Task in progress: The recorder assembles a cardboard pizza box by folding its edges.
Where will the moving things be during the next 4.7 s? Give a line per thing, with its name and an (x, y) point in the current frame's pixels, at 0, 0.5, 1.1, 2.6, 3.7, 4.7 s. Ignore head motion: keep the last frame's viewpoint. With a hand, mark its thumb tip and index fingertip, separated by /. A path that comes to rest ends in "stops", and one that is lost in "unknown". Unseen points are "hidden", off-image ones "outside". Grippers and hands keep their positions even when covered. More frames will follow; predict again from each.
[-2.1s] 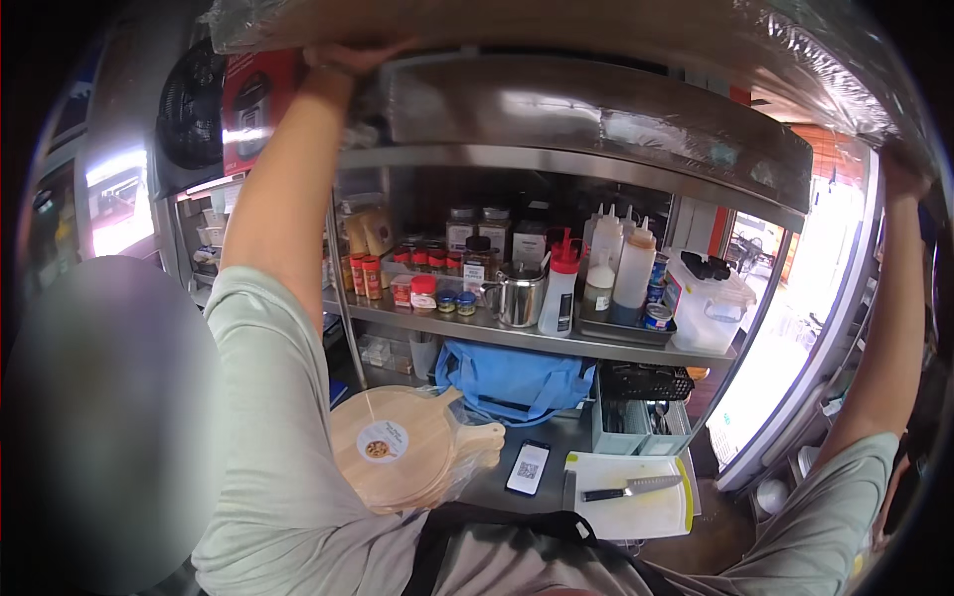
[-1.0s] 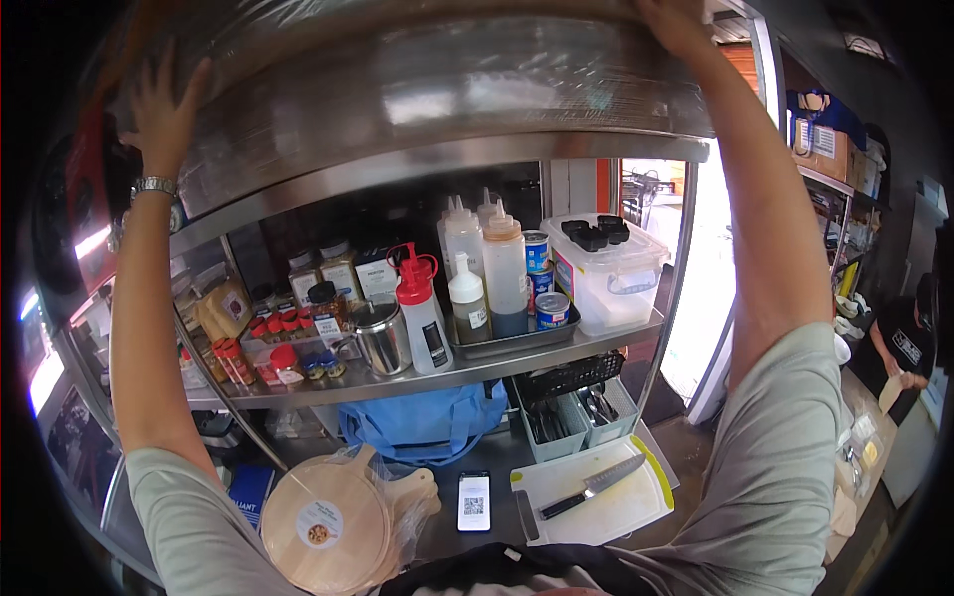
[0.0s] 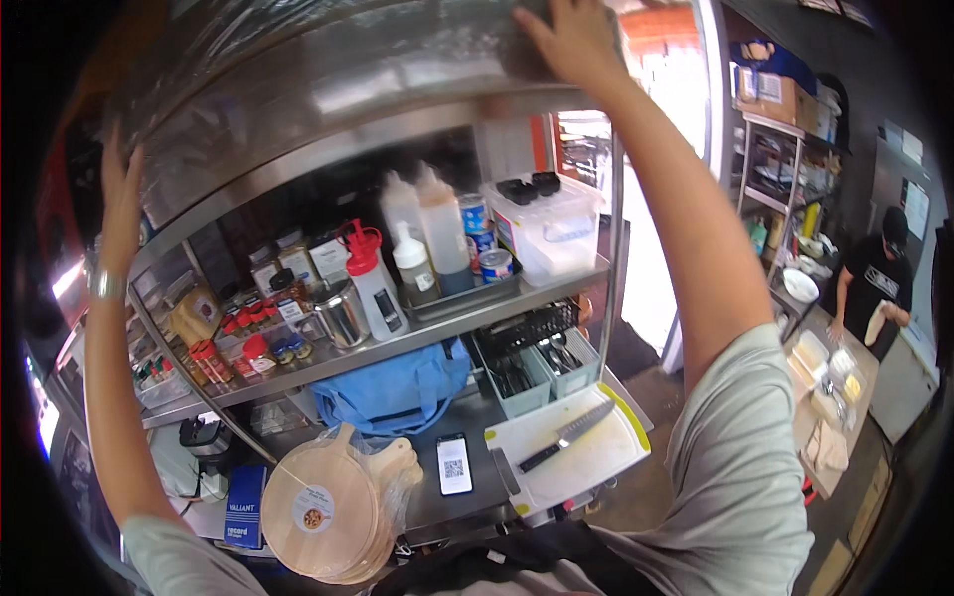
stack of wrapped wooden pizza boards: (326, 508) (326, 508) (328, 519) (331, 535) (333, 521) (346, 546)
left hand: (140, 164)/(121, 131) (237, 558)/(227, 550) (296, 558)/(305, 559) (287, 553)/(278, 553) (266, 541)/(283, 533) (291, 571)/(313, 565)
right hand: (519, 20)/outside (519, 520)/(513, 505) (420, 469)/(434, 450) (402, 527)/(386, 494) (436, 454)/(435, 454) (416, 535)/(442, 530)

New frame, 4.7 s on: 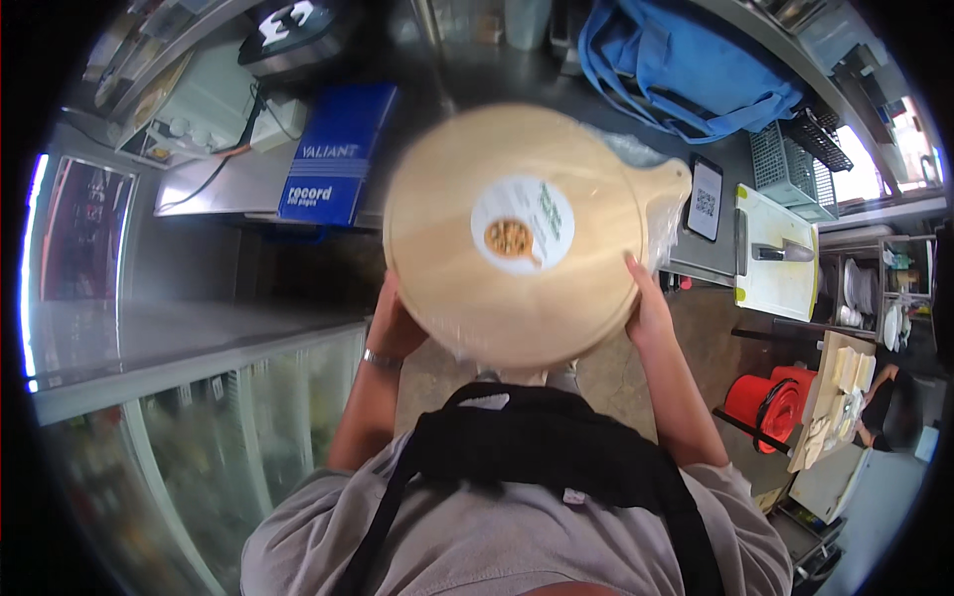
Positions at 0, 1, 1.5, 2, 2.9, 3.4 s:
stack of wrapped wooden pizza boards: (516, 235) (758, 457) hidden hidden hidden hidden
left hand: (406, 264)/(438, 253) (558, 502)/(661, 440) unknown
right hand: (629, 257)/(631, 256) (827, 483)/(823, 431) unknown

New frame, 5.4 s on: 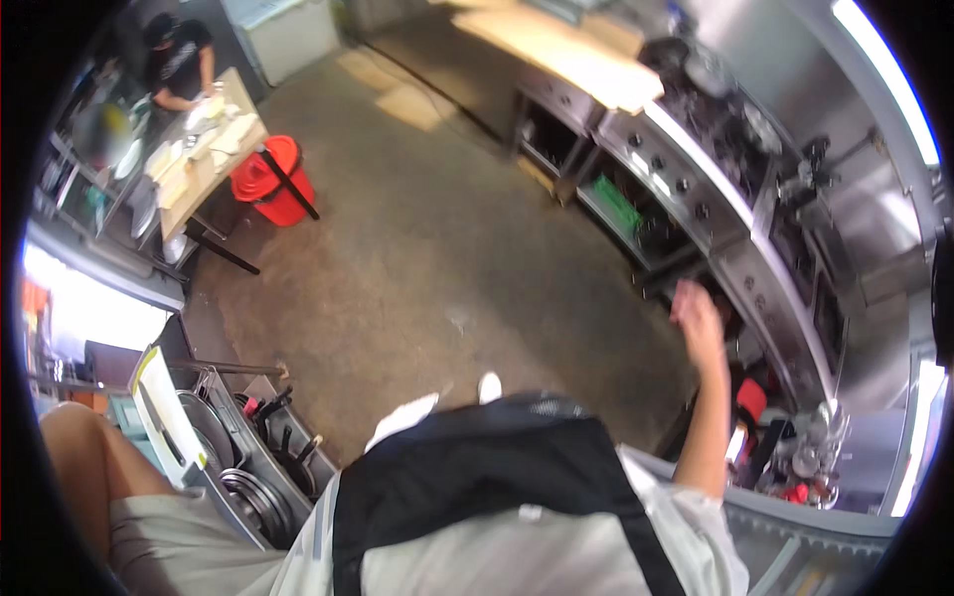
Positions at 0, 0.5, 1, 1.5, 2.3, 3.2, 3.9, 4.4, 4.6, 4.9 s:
unfolded cardboard pizza box: (563, 54) (563, 54) (563, 54) (545, 53) (551, 56) (543, 30) (500, 8) (494, 27) stops
right hand: (683, 306)/(678, 293) (890, 375)/(899, 346) (651, 50)/(662, 41) (637, 148)/(656, 161) (627, 156)/(640, 166) (638, 124)/(647, 134) (567, 88)/(585, 95) (479, 33)/(503, 27) stops

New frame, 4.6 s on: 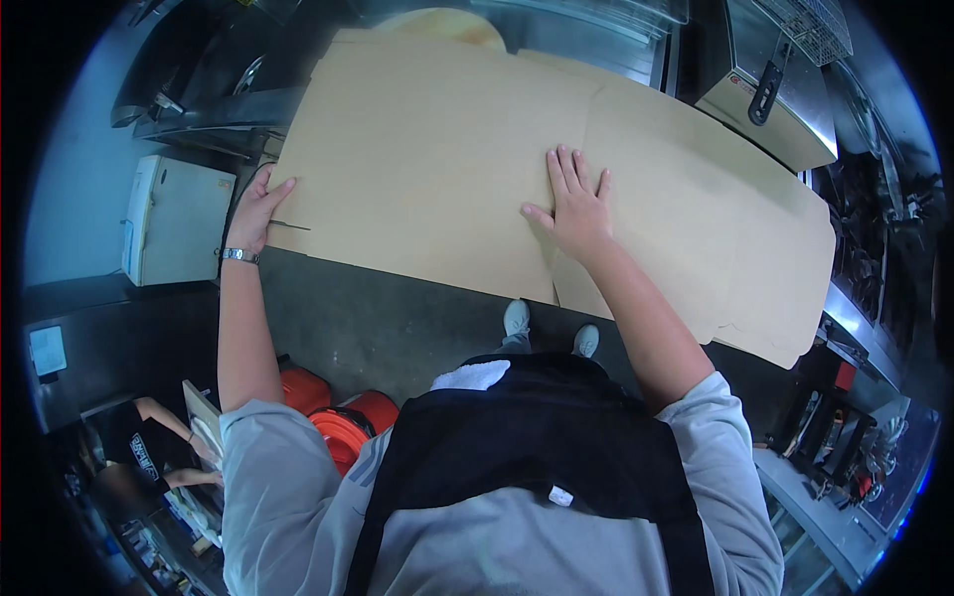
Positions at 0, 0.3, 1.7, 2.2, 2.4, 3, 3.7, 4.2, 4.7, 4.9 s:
unfolded cardboard pizza box: (555, 182) (556, 180) (558, 168) (546, 170) (548, 174) (543, 182) (558, 183) (549, 187) (584, 221) (589, 223)
left hand: (291, 180)/(292, 169) (268, 167)/(272, 150) (297, 129)/(385, 69) (361, 136)/(424, 99) (364, 144)/(420, 115) (359, 169)/(404, 149) (296, 225)/(328, 199) (348, 212)/(353, 202) (351, 191)/(345, 190) (364, 191)/(350, 189)
right hand: (524, 207)/(553, 152) (527, 200)/(563, 147) (537, 179)/(563, 139) (505, 189)/(545, 137) unknown

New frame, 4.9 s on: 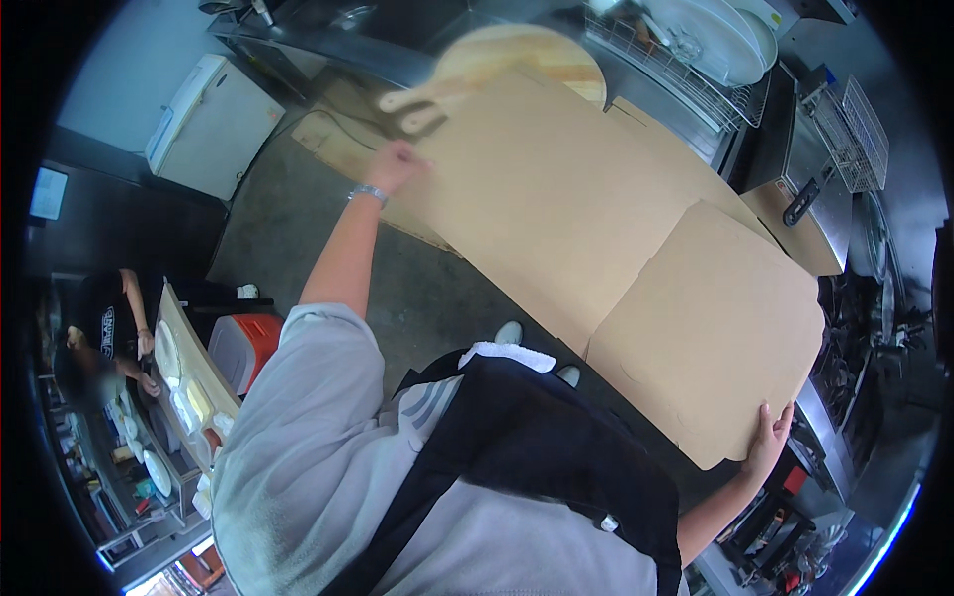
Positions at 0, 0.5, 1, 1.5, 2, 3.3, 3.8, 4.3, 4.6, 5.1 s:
unfolded cardboard pizza box: (626, 265) (647, 257) (666, 235) (669, 226) (675, 241) (645, 277) (641, 278) (642, 272) stops
left hand: (429, 166)/(415, 159) (429, 179)/(415, 174) (449, 195)/(445, 183) (467, 214)/(454, 199) (610, 271)/(624, 224) (633, 308)/(651, 261) (662, 312)/(682, 271) (663, 312)/(685, 273) (662, 313)/(683, 272) (416, 151)/(383, 128)
right hand: (767, 406)/(781, 389) (807, 374)/(820, 344) (822, 287)/(826, 232) (839, 304)/(849, 273) (843, 329)/(857, 309) (735, 446)/(760, 424) (723, 447)/(744, 428) (733, 451)/(759, 429) (732, 450)/(756, 430) (719, 432)/(734, 417)

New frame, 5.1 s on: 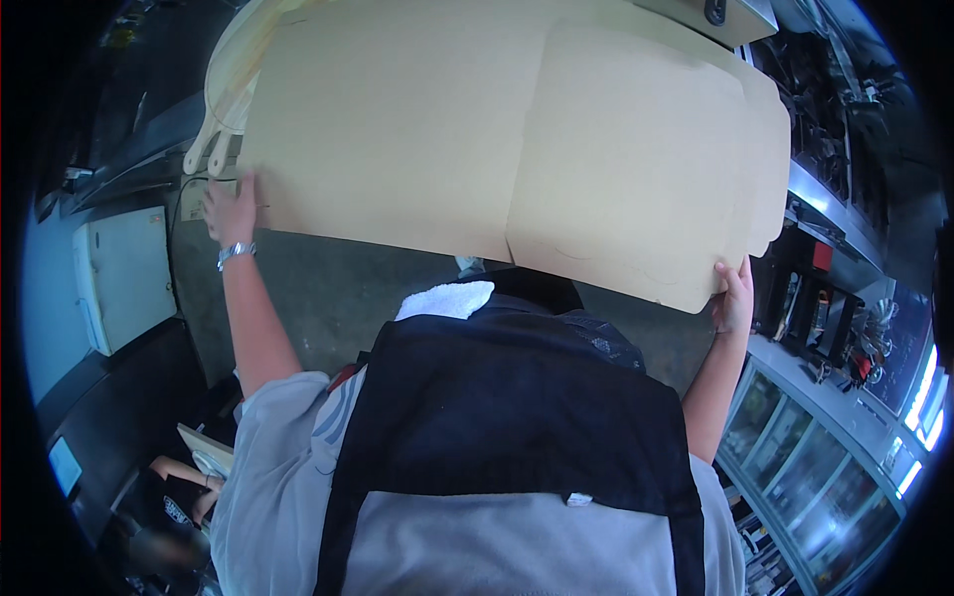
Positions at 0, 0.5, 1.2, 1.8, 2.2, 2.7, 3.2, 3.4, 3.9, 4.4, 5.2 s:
unfolded cardboard pizza box: (519, 137) (473, 113) (396, 74) (385, 64) (377, 75) (451, 97) (567, 53) outside outside (512, 17) (525, 36)
left hand: (251, 171)/(214, 177) (151, 203)/(151, 187) unknown
right hand: (717, 264)/(728, 237) (701, 241)/(717, 215) (627, 211)/(640, 173) (594, 197)/(602, 184) (594, 208)/(604, 204) (724, 246)/(738, 214) unknown

